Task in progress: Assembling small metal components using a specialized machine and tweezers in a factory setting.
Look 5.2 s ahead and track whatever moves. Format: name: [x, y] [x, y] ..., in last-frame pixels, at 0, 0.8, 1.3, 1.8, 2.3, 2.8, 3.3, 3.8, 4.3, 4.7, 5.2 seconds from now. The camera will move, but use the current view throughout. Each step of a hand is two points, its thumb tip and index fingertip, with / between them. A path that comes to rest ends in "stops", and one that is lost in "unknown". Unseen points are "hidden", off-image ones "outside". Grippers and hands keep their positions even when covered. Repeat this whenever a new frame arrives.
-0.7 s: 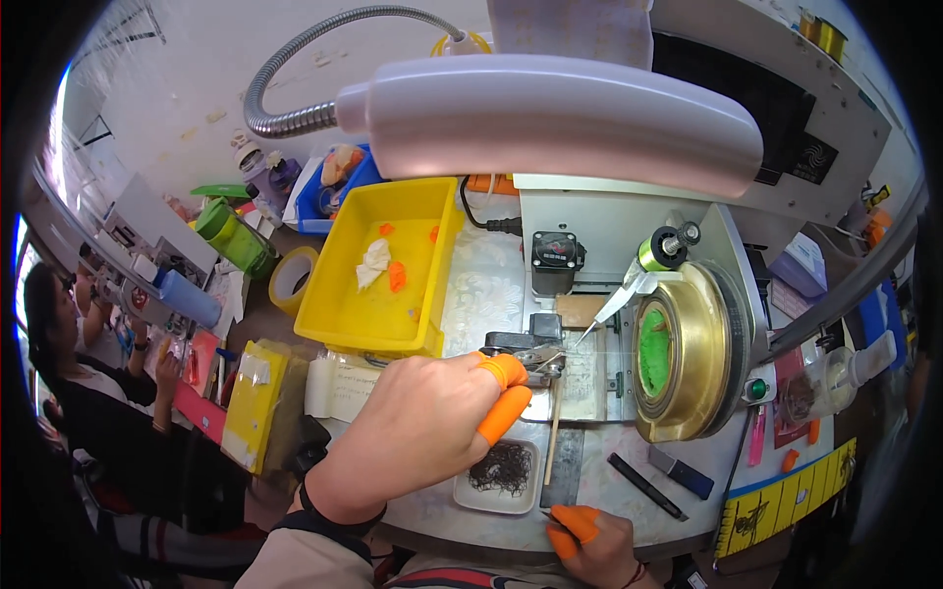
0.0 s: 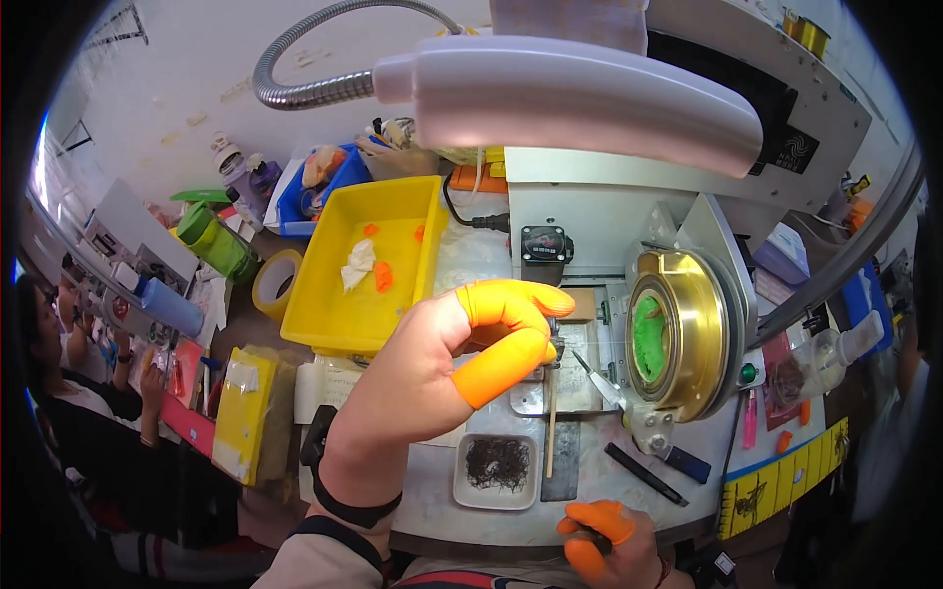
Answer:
metal thread snips: [589, 536] [577, 415] [584, 405] [581, 435] [575, 440] [581, 469] [598, 517] [607, 409] [620, 355] [620, 361] [649, 468]
left hand: [529, 343]/[542, 346] [518, 354]/[534, 347] [514, 369]/[532, 361] [495, 381]/[503, 371] [509, 396]/[497, 387] [433, 313]/[439, 304] [331, 231]/[329, 215] [478, 344]/[487, 338] [507, 356]/[496, 319] [548, 373]/[559, 349] [559, 493]/[580, 467]
right hand: [569, 537]/[567, 510] [608, 373]/[544, 394] [608, 371]/[551, 388] [596, 375]/[534, 400] [587, 370]/[534, 399] [597, 457]/[561, 465] [574, 514]/[589, 498] [562, 407]/[564, 378] [576, 341]/[575, 341] [580, 352]/[576, 356] [592, 478]/[589, 469]

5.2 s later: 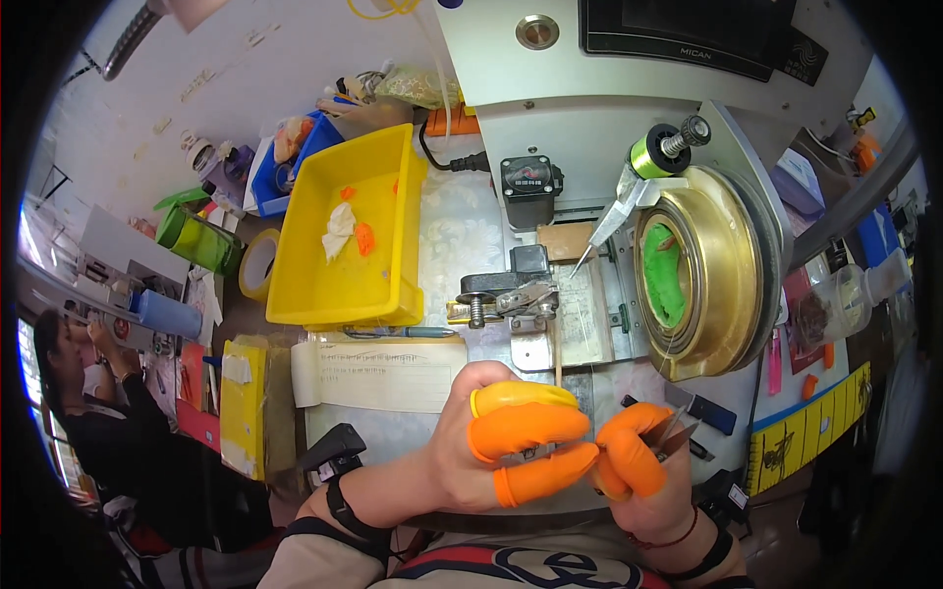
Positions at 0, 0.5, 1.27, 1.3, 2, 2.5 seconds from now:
metal thread snips: [669, 433] [677, 434] hidden hidden hidden [623, 441]
left hand: [568, 467]/[590, 438] [572, 448]/[589, 445] [584, 462]/[583, 441] [584, 462]/[584, 439] [586, 459]/[588, 441] [579, 442]/[587, 438]
right hand: [604, 448]/[601, 437] [612, 434]/[602, 423] [610, 442]/[582, 417] [606, 440]/[580, 420] [613, 463]/[604, 433] [856, 320]/[897, 301]

